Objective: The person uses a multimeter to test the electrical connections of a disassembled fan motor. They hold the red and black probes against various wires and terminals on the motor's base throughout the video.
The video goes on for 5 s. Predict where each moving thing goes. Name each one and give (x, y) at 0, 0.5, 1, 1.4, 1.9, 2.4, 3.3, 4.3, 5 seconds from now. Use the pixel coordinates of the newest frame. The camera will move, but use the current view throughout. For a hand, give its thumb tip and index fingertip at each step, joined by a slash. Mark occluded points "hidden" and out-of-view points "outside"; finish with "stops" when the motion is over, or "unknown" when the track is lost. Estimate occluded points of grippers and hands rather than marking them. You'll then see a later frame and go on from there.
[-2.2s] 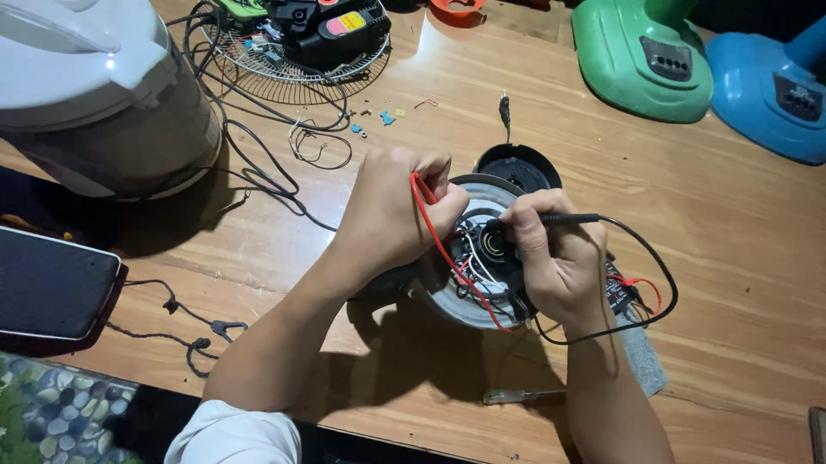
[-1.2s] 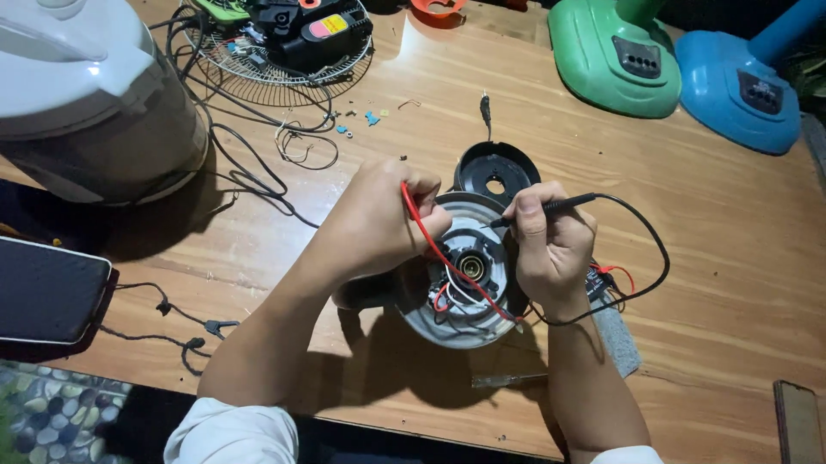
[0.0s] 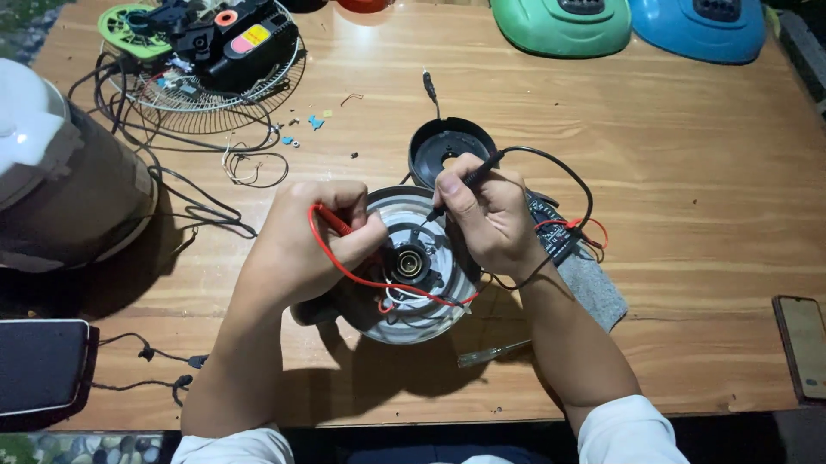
red multimeter probe: (336, 222) (330, 219) (332, 214) (332, 209) (331, 205) (337, 202) (302, 177) (289, 181) (297, 180)
black multimeter probe: (467, 182) (486, 196) (475, 213) (449, 230) (451, 227) (451, 227) (455, 199) (458, 192) (444, 188)
opened round appliance with black handle and exposed wiring (kettle/motor): (404, 267) (405, 264) (405, 262) (404, 256) (405, 248) (405, 245) (397, 240) (395, 236) (383, 220)
left hand: (382, 221)/(358, 241) (372, 220)/(354, 239) (374, 218)/(356, 235) (378, 211)/(360, 230) (374, 205)/(356, 226) (378, 203)/(361, 218) (330, 167)/(303, 192) (316, 166)/(288, 195) (328, 158)/(296, 189)
right hand: (448, 169)/(434, 203) (467, 192)/(459, 212) (453, 209)/(448, 227) (438, 216)/(426, 224) (439, 228)/(426, 220) (440, 231)/(425, 221) (437, 206)/(430, 208) (438, 203)/(434, 203) (424, 194)/(416, 194)

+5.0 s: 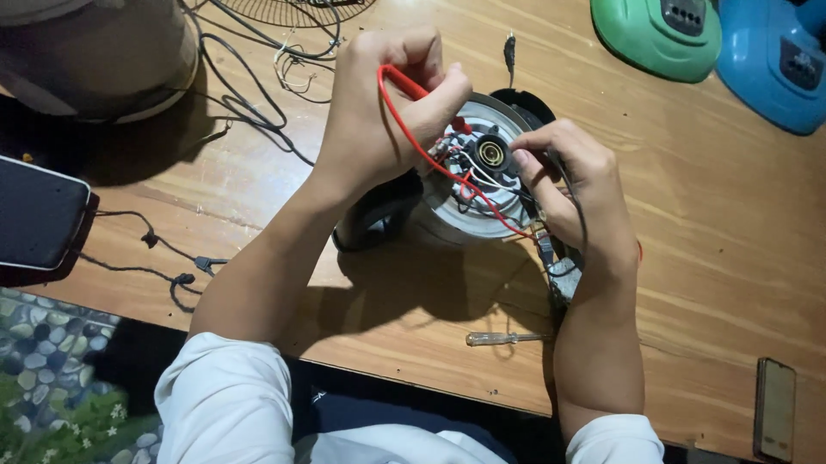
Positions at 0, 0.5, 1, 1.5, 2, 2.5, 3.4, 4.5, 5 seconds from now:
red multimeter probe: (416, 90) (435, 110) (442, 118) (446, 126) (449, 126) (449, 130) (462, 156) (458, 166) (445, 149)
black multimeter probe: (545, 155) (557, 157) (632, 150) (583, 159) (599, 161) (592, 182) stops
opened round appliance with black handle and exposed wiring (kettle/motor): (478, 168) (486, 164) (494, 165) (499, 171) (509, 170) (510, 172) (505, 183) (508, 195) (507, 185)
left hand: (455, 77)/(415, 100) (467, 103)/(440, 119) (471, 110)/(444, 128) (472, 122)/(441, 132) (476, 117)/(446, 130) (477, 121)/(450, 133) (497, 138)/(479, 163) (492, 152)/(471, 175) (479, 128)/(464, 156)
right hand: (519, 154)/(510, 152) (540, 141)/(518, 147) (618, 128)/(564, 146) (564, 151)/(552, 152) (575, 150)/(562, 169) (566, 177)/(556, 188) (571, 182)/(559, 188) (577, 185)/(559, 179) (569, 184)/(553, 176)

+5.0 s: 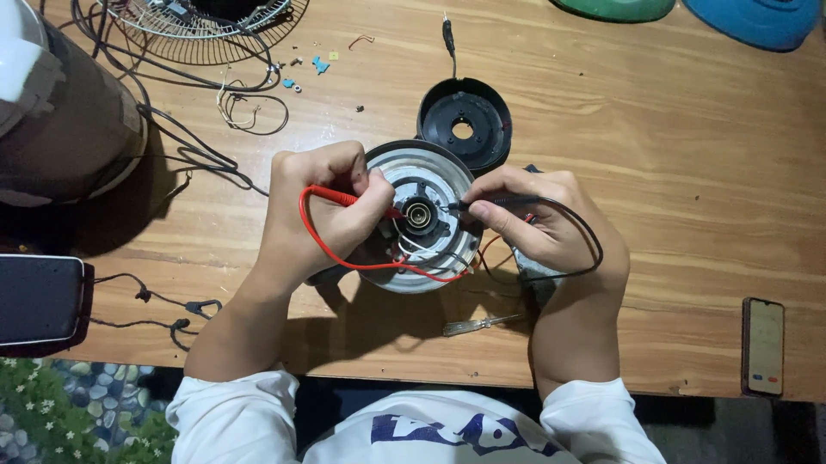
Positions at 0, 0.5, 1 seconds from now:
red multimeter probe: (346, 200) (329, 182) (309, 175)
black multimeter probe: (494, 202) (487, 192) (492, 182)
opened round appliance with black handle and exposed wiring (kettle/motor): (413, 218) (403, 191) (399, 187)
left hand: (375, 172)/(365, 202) (356, 156)/(343, 187) (334, 145)/(322, 181)
right hand: (472, 206)/(457, 198) (470, 188)/(457, 182) (471, 180)/(458, 177)

